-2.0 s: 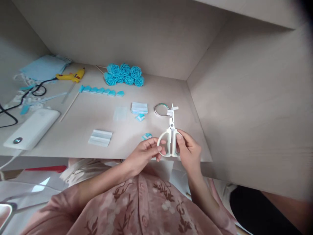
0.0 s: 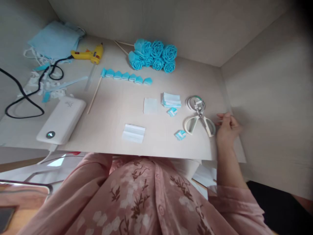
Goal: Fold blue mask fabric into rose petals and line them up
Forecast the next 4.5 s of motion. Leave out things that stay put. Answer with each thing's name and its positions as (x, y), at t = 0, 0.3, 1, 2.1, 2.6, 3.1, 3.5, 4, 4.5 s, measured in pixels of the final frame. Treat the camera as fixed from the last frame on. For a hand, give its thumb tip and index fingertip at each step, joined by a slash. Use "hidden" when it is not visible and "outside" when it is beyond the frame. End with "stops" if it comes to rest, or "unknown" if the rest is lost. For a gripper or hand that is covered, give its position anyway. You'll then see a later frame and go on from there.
white mask fabric rectangle: (134, 133) (134, 133) (134, 133) (158, 99) (154, 96) (149, 97) (149, 100) (156, 95) (154, 97)
right hand: (227, 115)/(217, 115) (231, 116)/(219, 116) (146, 112)/(147, 110) (191, 111)/(189, 95) (167, 107)/(165, 108) (161, 105)/(157, 101) (162, 107)/(158, 100) (168, 101)/(166, 102) (167, 101)/(167, 97)

